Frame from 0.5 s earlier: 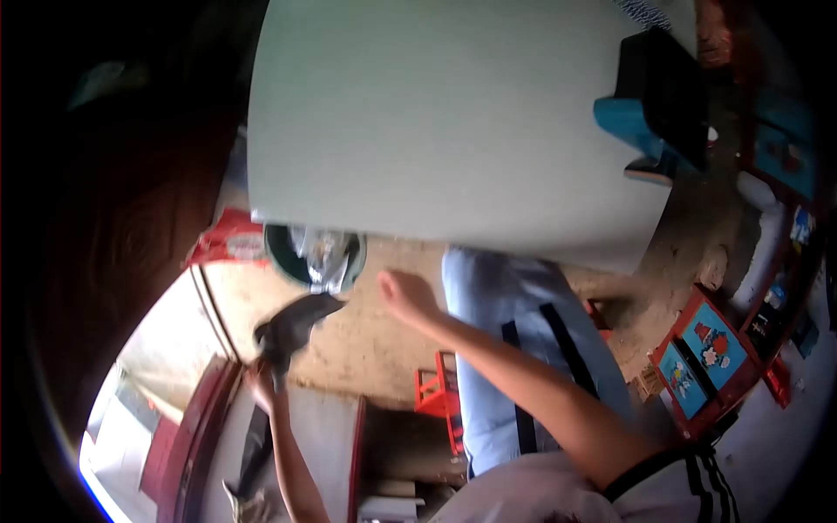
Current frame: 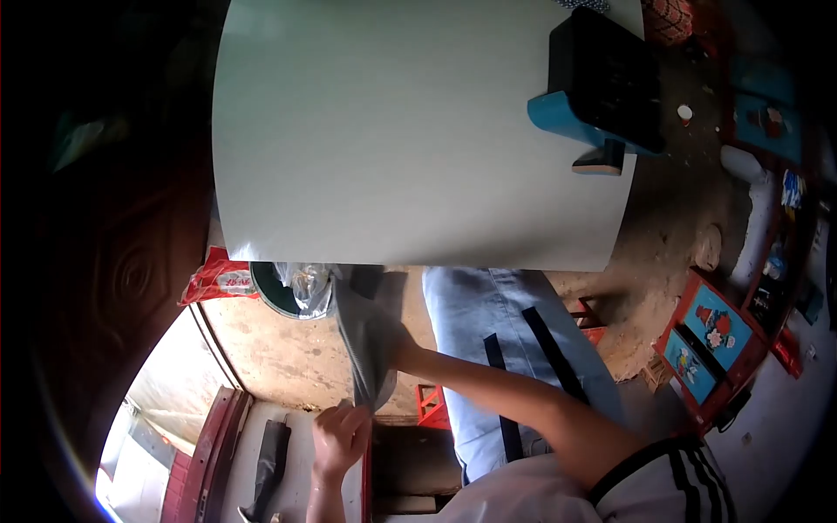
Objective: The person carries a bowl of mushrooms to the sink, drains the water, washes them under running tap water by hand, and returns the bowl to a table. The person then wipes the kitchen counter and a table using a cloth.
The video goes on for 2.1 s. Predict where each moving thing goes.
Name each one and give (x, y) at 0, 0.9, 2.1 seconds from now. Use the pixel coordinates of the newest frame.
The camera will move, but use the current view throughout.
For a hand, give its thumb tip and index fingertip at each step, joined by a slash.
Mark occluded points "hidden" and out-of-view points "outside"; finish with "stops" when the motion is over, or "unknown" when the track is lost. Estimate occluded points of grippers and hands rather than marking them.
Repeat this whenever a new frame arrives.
gray cloth: (366, 340) (527, 221) (228, 171)
left hand: (359, 416)/(363, 414) (528, 267)/(524, 233) (231, 221)/(214, 212)
right hand: (361, 337)/(355, 321) (552, 238)/(538, 228) (221, 189)/(229, 155)

